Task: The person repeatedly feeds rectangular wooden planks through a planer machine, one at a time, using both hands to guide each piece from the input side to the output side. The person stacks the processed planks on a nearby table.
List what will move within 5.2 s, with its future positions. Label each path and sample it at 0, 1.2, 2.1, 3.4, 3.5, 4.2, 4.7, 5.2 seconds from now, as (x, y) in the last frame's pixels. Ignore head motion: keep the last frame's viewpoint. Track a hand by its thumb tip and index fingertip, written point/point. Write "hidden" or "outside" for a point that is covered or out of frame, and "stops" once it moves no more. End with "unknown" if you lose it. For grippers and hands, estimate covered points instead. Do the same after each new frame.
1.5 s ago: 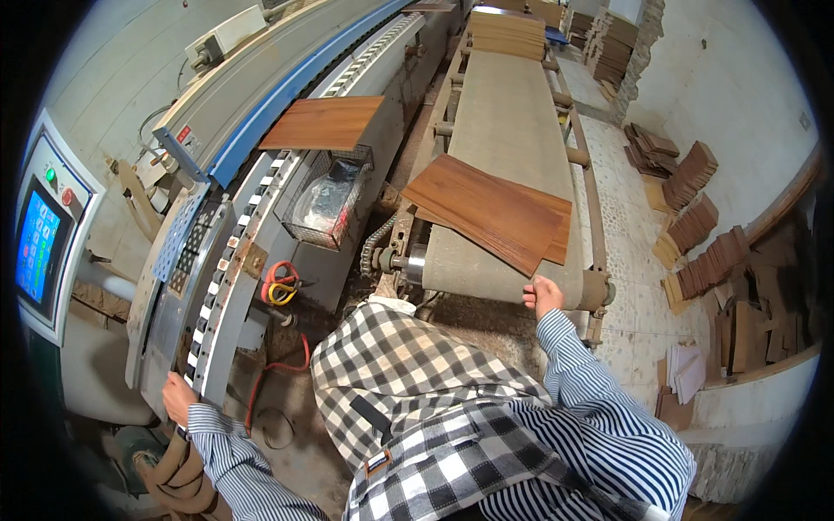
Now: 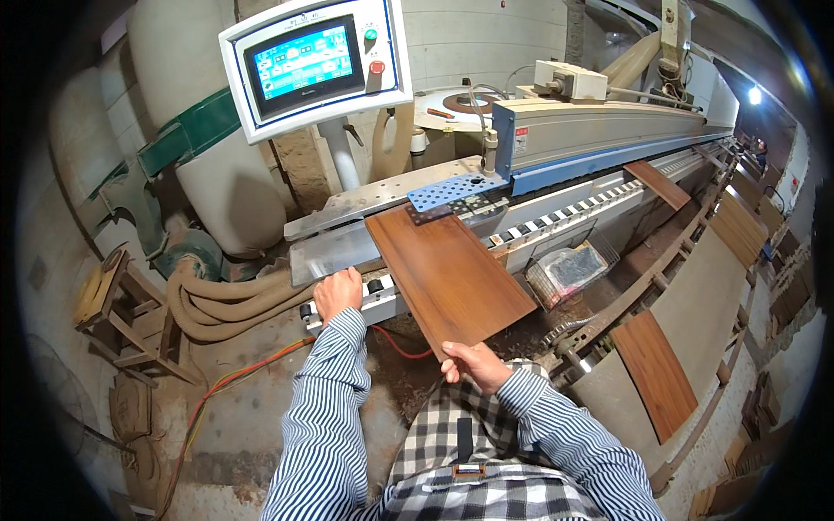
brown wooden plank: (446, 276) (504, 256) (696, 177) stops
brown wooden plank: (655, 371) (655, 371) (655, 371) (609, 341) (580, 322) (457, 269) (485, 259) (543, 248)
left hand: (350, 268)/(345, 284) (347, 269)/(342, 284) (344, 262)/(332, 271) (347, 268)/(341, 283) stops
right hand: (448, 346)/(443, 360) (507, 304)/(501, 324) (640, 445)/(657, 444) (613, 428)/(614, 409) (601, 412)/(600, 390) (449, 336)/(443, 358) (474, 321)/(467, 346) (529, 295)/(522, 318)

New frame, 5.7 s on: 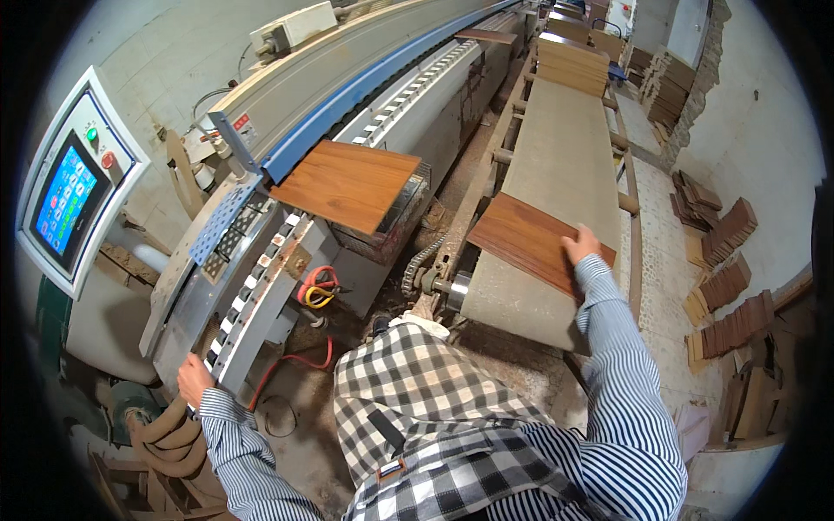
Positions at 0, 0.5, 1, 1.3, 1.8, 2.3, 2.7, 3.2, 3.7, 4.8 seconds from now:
brown wooden plank: (537, 244) (533, 271) (534, 280) (511, 279) (271, 333) (163, 369) (173, 356) (226, 298) (311, 213) (418, 62)
left hand: (189, 350)/(192, 360) (188, 350)/(191, 360) (191, 348)/(196, 358) (191, 351)/(198, 363) (195, 349)/(203, 362) (195, 350)/(204, 363) (195, 350)/(204, 362) (194, 351)/(202, 363) (192, 352)/(198, 366) (184, 364)/(192, 381)
right hand: (564, 241)/(580, 226) (577, 313)/(598, 293) (550, 331)/(544, 328) (530, 336)/(525, 324) (404, 353)/(391, 333) (290, 364)/(303, 380) (291, 358)/(303, 373) (315, 310)/(328, 333) (375, 239)/(375, 268) (440, 323)/(440, 330)

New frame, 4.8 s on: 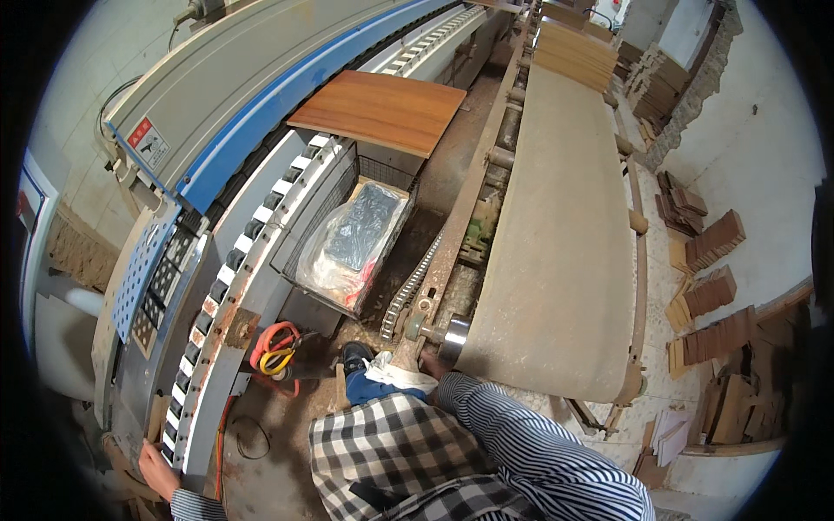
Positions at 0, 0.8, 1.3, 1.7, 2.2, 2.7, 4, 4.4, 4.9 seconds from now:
right hand: (419, 351)/(418, 355) (420, 341)/(424, 337) stops

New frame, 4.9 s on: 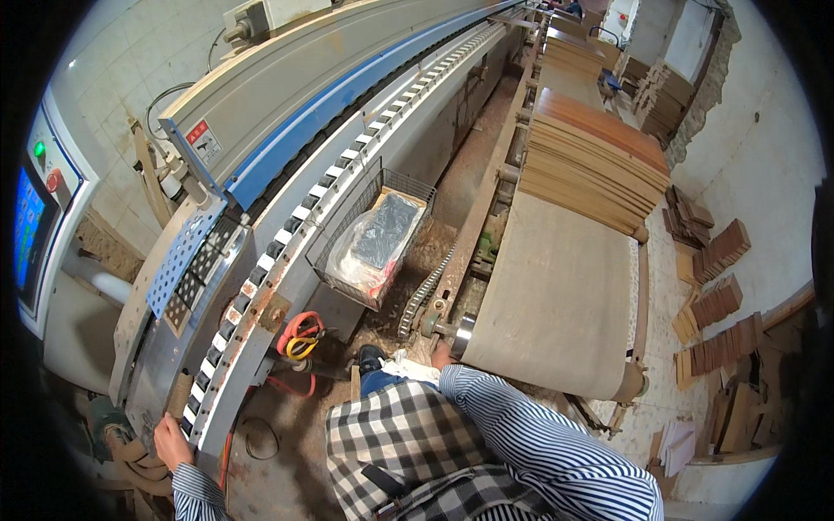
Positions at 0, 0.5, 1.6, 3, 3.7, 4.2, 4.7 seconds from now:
brown wooden plank: (603, 128) (603, 128) (603, 128) (605, 262) (597, 266) (470, 302) (229, 383)
left hand: (165, 413)/(174, 431) (164, 413)/(173, 429) (162, 412)/(170, 427) (162, 400)/(166, 406) (160, 402)/(167, 409) (167, 405)/(177, 415) (167, 408)/(179, 418)
right hand: (434, 344)/(432, 343) (434, 350)/(436, 351) (434, 347)/(435, 346) (656, 373)/(673, 349) (655, 346)/(626, 352) (565, 403)/(542, 390) (306, 433)/(297, 438)

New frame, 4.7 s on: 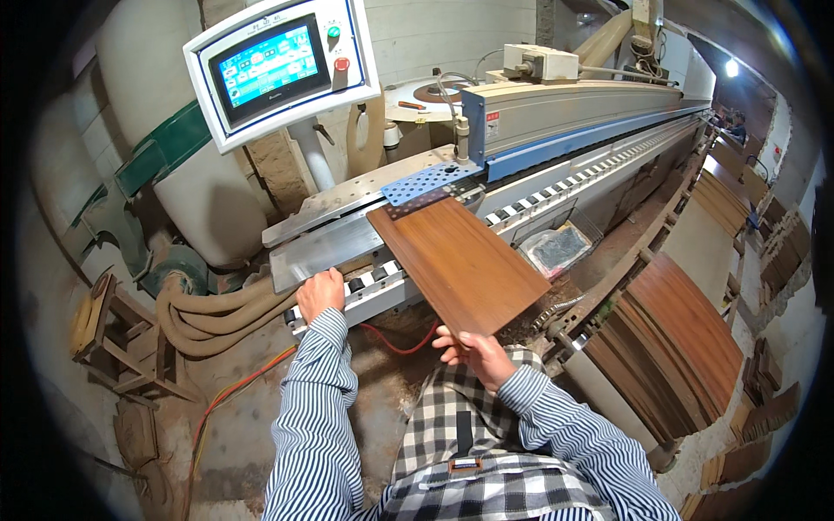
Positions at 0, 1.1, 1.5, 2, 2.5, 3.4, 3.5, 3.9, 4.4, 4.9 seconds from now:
brown wooden plank: (456, 260) (543, 221) (643, 183) stops
brown wooden plank: (687, 319) (687, 319) (704, 324) (702, 328) (696, 318) (446, 276) (429, 271) (426, 264) (463, 247) (523, 228)
left hand: (329, 270)/(325, 286) (326, 268)/(320, 281) (322, 265)/(313, 274) (323, 264)/(314, 275) (321, 266)/(314, 278) (330, 269)/(326, 284) stops
right hand: (463, 334)/(444, 339) (556, 275)/(537, 287) (696, 417)/(719, 406) (707, 416)/(714, 405) (684, 377)/(675, 372) (461, 347)/(449, 344) (440, 349)/(428, 341) (423, 350)/(414, 344) (466, 324)/(457, 323) (529, 287)/(518, 303)

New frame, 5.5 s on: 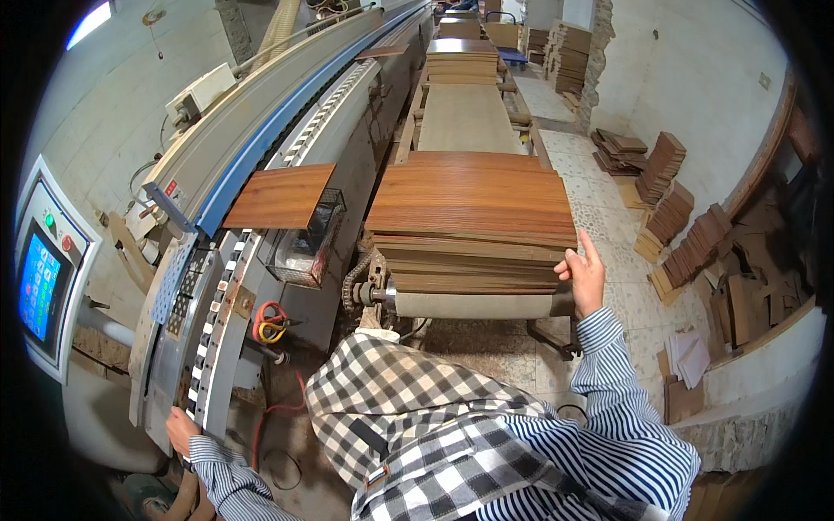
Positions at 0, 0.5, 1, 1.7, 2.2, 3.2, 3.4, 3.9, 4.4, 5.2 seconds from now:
brown wooden plank: (472, 195) (451, 200) (430, 219) (204, 355) (187, 366) (228, 286) (243, 259) (288, 150) stops
brown wooden plank: hidden hidden (449, 205) (449, 205) (449, 205) (449, 205) (449, 205) (471, 198) (470, 204) (370, 235)
right hand: (569, 252)/(582, 231) (556, 243)/(540, 257) (497, 269)/(481, 268) (282, 385)/(276, 385) (267, 410)/(263, 416) (289, 316)/(295, 334) (300, 292)/(300, 307) (559, 264)/(575, 239) (568, 260)/(569, 245) (459, 307)/(441, 287)

